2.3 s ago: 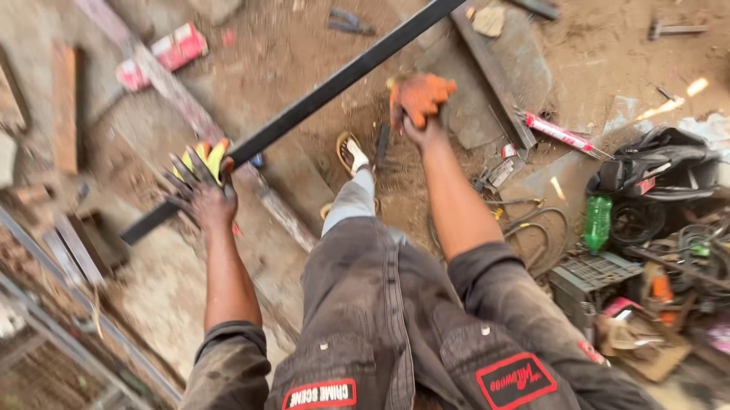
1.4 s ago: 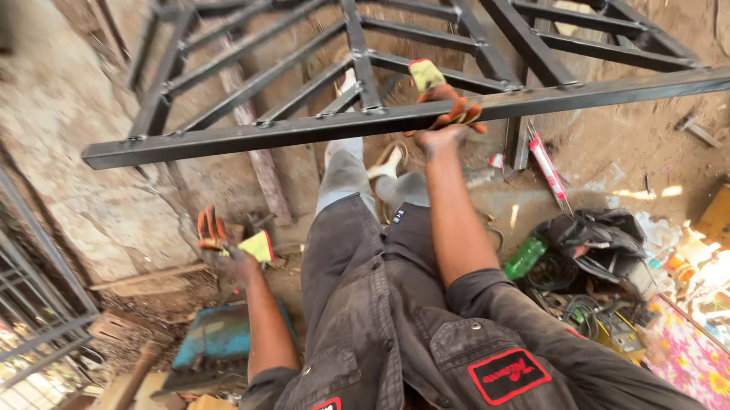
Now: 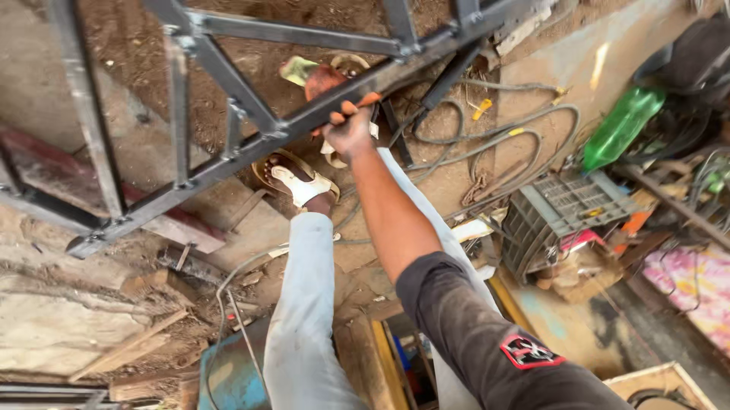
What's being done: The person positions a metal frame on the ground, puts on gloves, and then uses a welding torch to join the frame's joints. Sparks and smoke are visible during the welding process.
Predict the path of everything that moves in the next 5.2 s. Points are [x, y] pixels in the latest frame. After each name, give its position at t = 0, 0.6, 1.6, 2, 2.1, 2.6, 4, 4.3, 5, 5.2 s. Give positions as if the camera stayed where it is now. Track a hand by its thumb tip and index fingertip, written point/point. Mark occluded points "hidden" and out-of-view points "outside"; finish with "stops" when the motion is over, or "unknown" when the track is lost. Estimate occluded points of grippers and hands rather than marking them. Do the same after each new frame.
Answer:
welded steel frame: [217, 91] [168, 109] outside stops
welding electrode holder: [453, 74] [453, 74] [453, 74] [453, 74] [453, 74] hidden [587, 148] [592, 177] [584, 172] [588, 169]
welding rod: hidden hidden hidden hidden hidden hidden hidden [614, 11] [616, 129] [607, 124]
yellow and orange work glove: hidden hidden [573, 228] outside hidden hidden hidden hidden hidden hidden
yellow and orange work glove: [325, 89] [323, 105] [557, 272] [665, 125] hidden hidden hidden hidden hidden hidden
left hand: [302, 171]/[286, 162] [275, 212]/[263, 200] [345, 257]/[322, 233] [289, 251]/[279, 232] [335, 215]/[325, 199] [404, 145]/[395, 135] unknown
right hand: [360, 93]/[353, 101] [350, 100]/[338, 101] [541, 244]/[558, 222] [603, 159]/[642, 139] [500, 125]/[510, 105] [422, 72]/[471, 68] [565, 171]/[571, 150] [574, 194]/[572, 172] [567, 192]/[566, 167] [571, 194]/[570, 165]

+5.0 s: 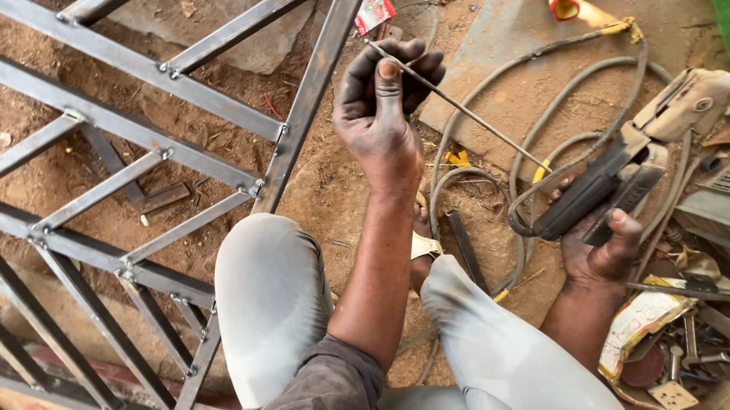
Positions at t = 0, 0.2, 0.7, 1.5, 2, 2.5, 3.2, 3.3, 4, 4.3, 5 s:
welding electrode holder: [625, 159] [619, 154] [587, 147] [509, 146] [487, 142] [514, 125] [422, 130] stops
welding rod: [456, 105] [444, 109] [525, 52] [375, 94] [361, 107] [505, 25] [372, 29] [373, 33] [369, 28] [374, 33] [379, 36]
left hand: [388, 63]/[393, 44] [385, 70]/[391, 56] [472, 88]/[480, 77] [400, 91]/[417, 87] [397, 100]/[407, 96] [414, 153]/[414, 132] [405, 187]/[411, 185] [406, 187]/[411, 187] [403, 187]/[406, 185] [405, 184]/[410, 181] [408, 179]/[410, 182]
right hand: [614, 212]/[597, 170] [617, 212]/[593, 165] [563, 206]/[558, 158] [499, 187]/[501, 162] [484, 174]/[487, 157] [453, 153]/[503, 117] [387, 171]/[422, 131] stops

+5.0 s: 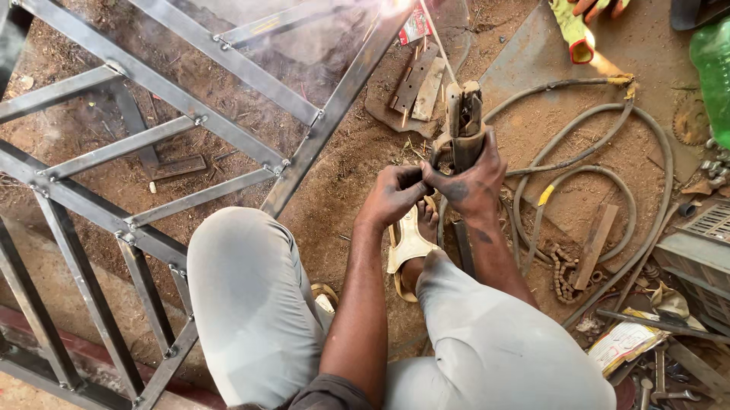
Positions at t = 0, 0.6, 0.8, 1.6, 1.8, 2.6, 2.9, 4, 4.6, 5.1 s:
welding electrode holder: [465, 130] [463, 132] [462, 132] [462, 132] [473, 116] [498, 113] [492, 111] [481, 112] stops
welding rod: [438, 42] [436, 43] [435, 44] [435, 42] [437, 25] [448, 11] [443, 14] [437, 15] stops
left hand: [434, 179]/[432, 184] [430, 181]/[433, 183] [431, 180]/[433, 182] [431, 181]/[432, 185] [435, 174]/[437, 176] [450, 165]/[449, 157] [439, 164]/[442, 156] [435, 165]/[434, 158] stops
right hand: [420, 162]/[458, 135] [420, 163]/[456, 136] [418, 163]/[456, 135] [419, 163]/[459, 134] [428, 157]/[466, 124] [446, 145]/[482, 112] [440, 143]/[475, 110] [431, 145]/[467, 109] stops

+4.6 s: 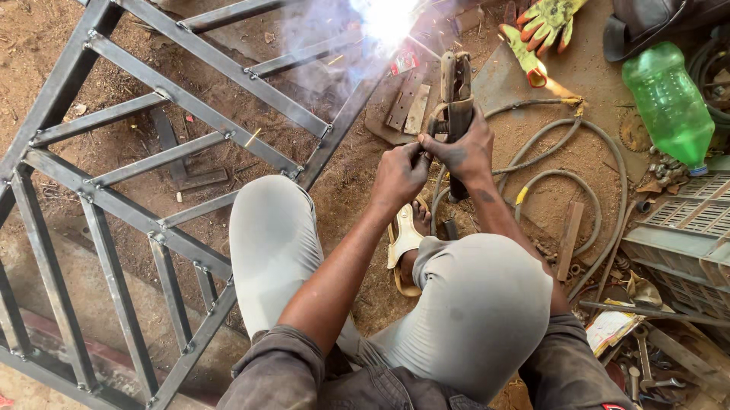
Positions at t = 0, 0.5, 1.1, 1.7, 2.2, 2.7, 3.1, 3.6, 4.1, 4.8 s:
welding electrode holder: [457, 113] [457, 114] [456, 112] [454, 112] [445, 115] [442, 110] [444, 109] stops
right hand: [421, 138]/[448, 111] [421, 140]/[447, 113] [420, 136]/[448, 107] [421, 137]/[448, 108] [412, 140]/[439, 113] [410, 136]/[432, 110] [412, 135]/[436, 109] stops

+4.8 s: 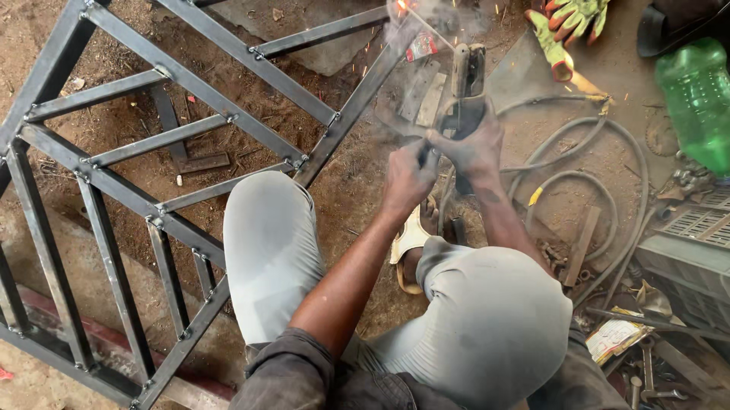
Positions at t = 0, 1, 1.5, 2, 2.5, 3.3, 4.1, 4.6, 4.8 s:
welding electrode holder: [468, 106] [483, 101] [390, 98] [340, 110] stops
welding rod: [430, 30] [469, 26] [332, 44] [273, 69] stops
left hand: [435, 146]/[433, 146] [437, 149]/[437, 136] [378, 153]/[379, 147] [345, 166]/[340, 157] stops
right hand: [430, 132]/[460, 103] [435, 131]/[471, 104] [370, 141]/[383, 102] [329, 154]/[337, 116] stops

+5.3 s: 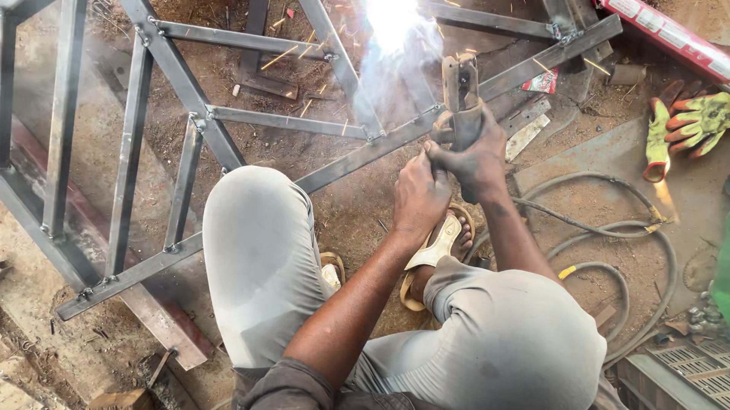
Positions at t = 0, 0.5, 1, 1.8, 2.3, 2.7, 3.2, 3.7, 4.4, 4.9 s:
welding electrode holder: [463, 107] [462, 109] [463, 109] [468, 109] [500, 103] [512, 89] [515, 83] outside outside outside
welding rod: [429, 46] [429, 46] [427, 43] [436, 44] [467, 25] outside outside outside hidden hidden
left hand: [439, 159]/[434, 159] [437, 165]/[432, 164] [439, 163]/[434, 166] [441, 162]/[440, 160] [474, 166]/[462, 133] [544, 166]/[488, 118] [549, 138]/[487, 110] [412, 30]/[363, 25] [408, 60]/[360, 48] [408, 46]/[357, 37]
right hand: [429, 145]/[456, 108] [429, 146]/[453, 115] [430, 145]/[454, 117] [433, 146]/[459, 113] [455, 141]/[488, 105] [513, 135]/[529, 78] [522, 104]/[538, 54] outside [347, 13]/outside [349, 9]/outside

